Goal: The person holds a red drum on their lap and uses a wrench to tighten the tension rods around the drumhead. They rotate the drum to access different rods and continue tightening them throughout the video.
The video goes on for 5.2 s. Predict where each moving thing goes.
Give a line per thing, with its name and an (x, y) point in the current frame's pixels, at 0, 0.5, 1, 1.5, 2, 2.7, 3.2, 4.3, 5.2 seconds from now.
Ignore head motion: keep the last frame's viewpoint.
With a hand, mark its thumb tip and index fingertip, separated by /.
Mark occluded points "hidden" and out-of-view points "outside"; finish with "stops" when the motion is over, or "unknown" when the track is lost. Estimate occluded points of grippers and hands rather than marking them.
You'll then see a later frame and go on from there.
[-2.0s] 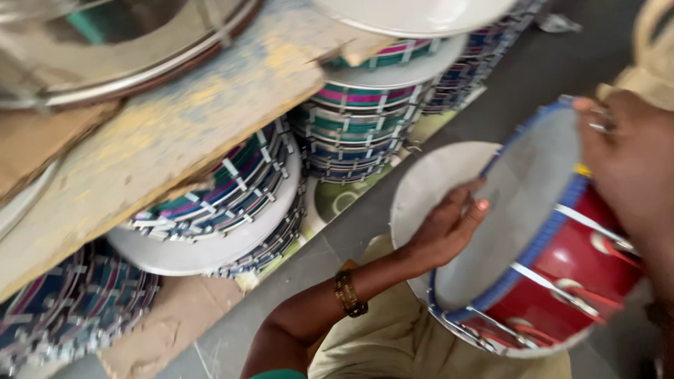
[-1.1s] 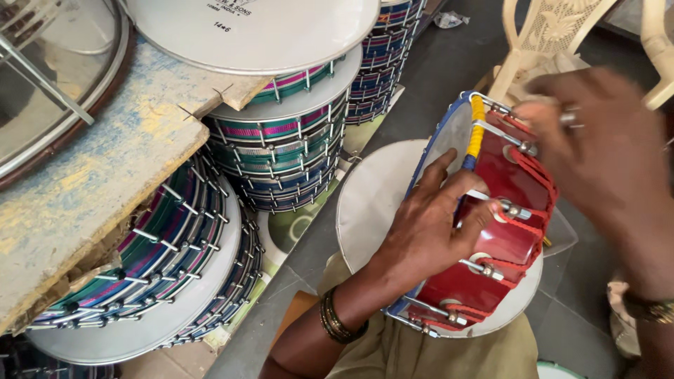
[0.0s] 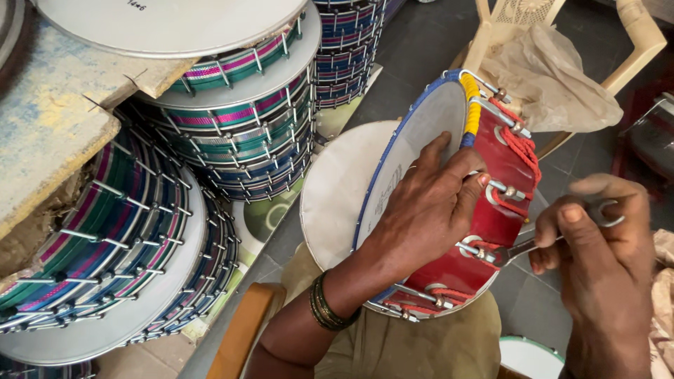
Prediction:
red drum with blue rim: (453, 198) (444, 197) (430, 189) (427, 190) (422, 187) (414, 199) (415, 202) (414, 209) (415, 210)
metal wrench: (556, 234) (536, 228) (522, 260) (548, 236) (447, 301) (510, 176) (484, 262) (503, 200) (484, 205)
left hand: (481, 180)/(480, 168) (473, 181)/(471, 167) (443, 165)/(445, 153) (445, 168)/(444, 156) (427, 166)/(428, 157) (399, 196)/(402, 191) (398, 196)/(402, 191) (391, 210)/(395, 203) (389, 224)/(393, 217)
right hand: (574, 206)/(582, 187) (539, 188)/(549, 181) (487, 260)/(494, 264) (574, 229)/(581, 218) (456, 297)/(465, 293) (529, 142)/(521, 128) (502, 256)/(466, 269) (521, 175)/(522, 162) (494, 182)/(492, 163)

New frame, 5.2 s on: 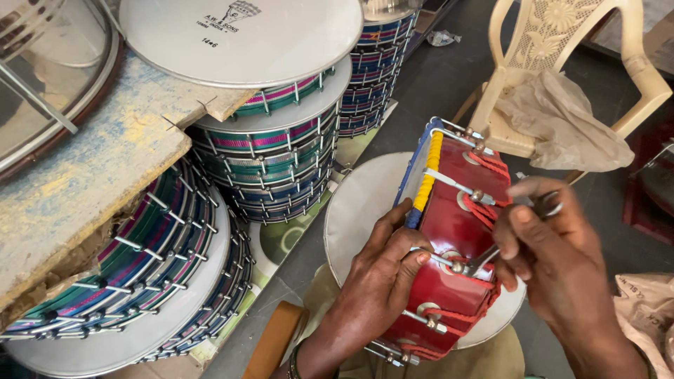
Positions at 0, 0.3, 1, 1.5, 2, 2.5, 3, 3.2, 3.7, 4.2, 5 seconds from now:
red drum with blue rim: (449, 240) (451, 240) (456, 241) (457, 248) (449, 251) (447, 247) (449, 249) (451, 249) (462, 250) (458, 247) (453, 253)
metal wrench: (511, 237) (462, 310) (492, 302) (506, 305) (512, 312) (544, 196) (485, 257) (587, 235) (537, 197) (496, 260) (502, 278)
left hand: (425, 252)/(428, 245) (425, 253)/(429, 246) (427, 258)/(431, 249) (429, 253)/(428, 233) (458, 209)/(458, 191) (451, 212)/(451, 195) (447, 212)/(443, 196) (448, 220)/(443, 204) (456, 236)/(460, 216) (452, 220)/(453, 209) (448, 230)/(448, 217)
right hand: (520, 216)/(516, 198) (457, 358)/(457, 350) (513, 311)/(520, 293) (527, 318)/(529, 295) (544, 327)/(544, 300) (581, 167)/(581, 154) (500, 267)/(497, 279) (590, 239)/(587, 230) (546, 158)/(535, 147) (508, 295)/(500, 284) (504, 307)/(503, 305)

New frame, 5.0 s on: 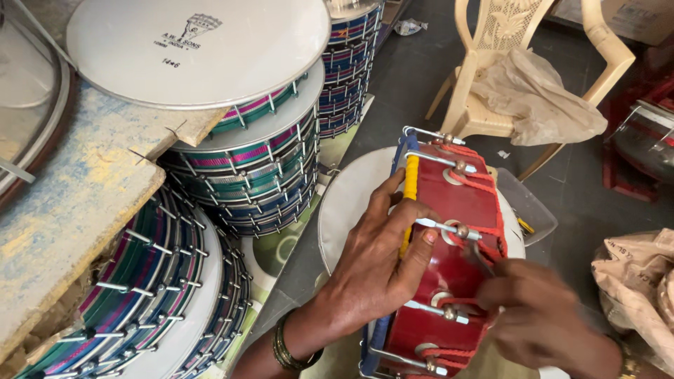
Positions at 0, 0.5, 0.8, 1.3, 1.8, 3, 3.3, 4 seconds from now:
metal wrench: (493, 274) (503, 195) (482, 268) (512, 196) (550, 232) (496, 192) (505, 269) (508, 220)
left hand: (432, 232)/(431, 216) (435, 247)/(433, 225) (430, 232)/(430, 213) (441, 244)/(439, 223) (423, 228)/(423, 211) (430, 240)/(428, 219) (425, 232)/(424, 214) (430, 236)/(429, 218)
right hand: (498, 304)/(497, 301) (508, 157)/(495, 154) (503, 322)/(507, 317) (524, 149)/(504, 155) (567, 232)/(547, 216) (503, 140)/(486, 143) (524, 267)/(516, 254) (520, 185)/(513, 183)

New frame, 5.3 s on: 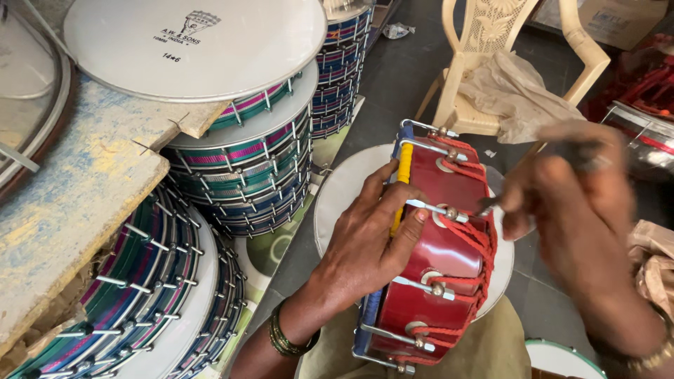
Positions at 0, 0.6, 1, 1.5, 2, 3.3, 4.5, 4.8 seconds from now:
red drum with blue rim: (428, 248) (430, 247) (445, 253) (430, 264) (404, 270) (418, 226) (494, 216) (501, 220)
metal wrench: (537, 181) (530, 263) (563, 214) (512, 223) (484, 203) hidden (612, 236) (607, 229)
left hand: (422, 211)/(419, 196) (415, 206)/(414, 191) (431, 225)/(425, 206) (467, 181)/(449, 135) (392, 188)/(387, 168) (387, 218)/(399, 216) (475, 205)/(481, 189) (474, 225)/(479, 216)
right hand: (548, 164)/(539, 142) (520, 272)/(488, 252) (528, 215)/(527, 190) (488, 222)/(482, 188) (476, 204)/(466, 199) (448, 219)/(438, 214) outside/(631, 237) (658, 216)/(629, 220)

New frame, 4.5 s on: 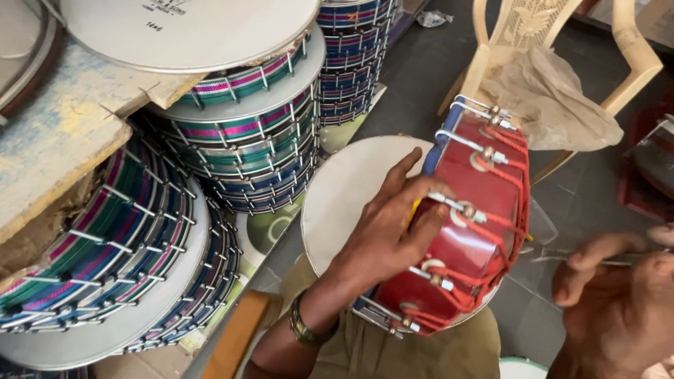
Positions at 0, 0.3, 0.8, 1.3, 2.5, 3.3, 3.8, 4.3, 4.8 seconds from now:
metal wrench: (595, 259) (581, 250) (522, 250) hidden (530, 230) (542, 242) (516, 226) (505, 251) (494, 276)
left hand: (436, 205)/(447, 190) (431, 226)/(441, 217) (426, 238)/(436, 229) (425, 235)/(433, 224) (428, 238)/(436, 229) (431, 238)/(437, 227) (428, 240)/(435, 231) (433, 234)/(441, 224) (425, 235)/(433, 226)
right hand: (673, 269)/(615, 263) (638, 242)/(606, 242) (541, 244)/(554, 224) (592, 276)/(582, 275) (550, 212)/(546, 189) (570, 228)/(565, 203) (528, 204)/(521, 191) (529, 295)/(534, 291) (510, 287)/(500, 270)

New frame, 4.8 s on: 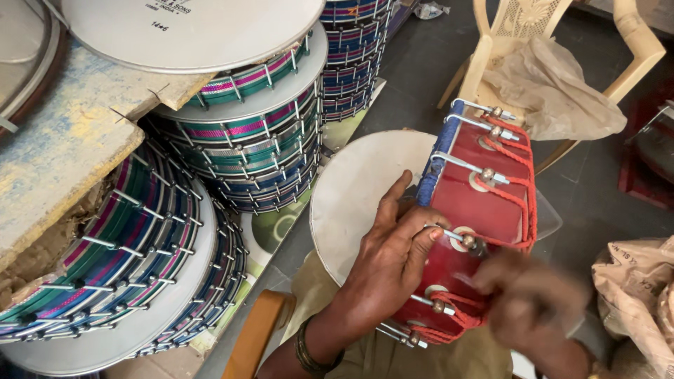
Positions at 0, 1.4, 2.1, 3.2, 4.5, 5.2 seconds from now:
red drum with blue rim: (470, 223) (453, 245) (449, 247) (442, 249) (444, 252) (448, 252)
metal wrench: (505, 272) (563, 233) (534, 219) (500, 297) (520, 233) (538, 232)
left hand: (436, 233)/(443, 223) (417, 244)/(421, 197) (415, 247)/(413, 201) (404, 242)/(399, 198) (405, 246)/(403, 204) (409, 244)/(408, 202)
right hand: (522, 282)/(510, 265) (596, 211)/(597, 194) (551, 195)/(551, 176) (513, 300)/(546, 285) (539, 221)/(538, 200) (564, 215)/(576, 173)

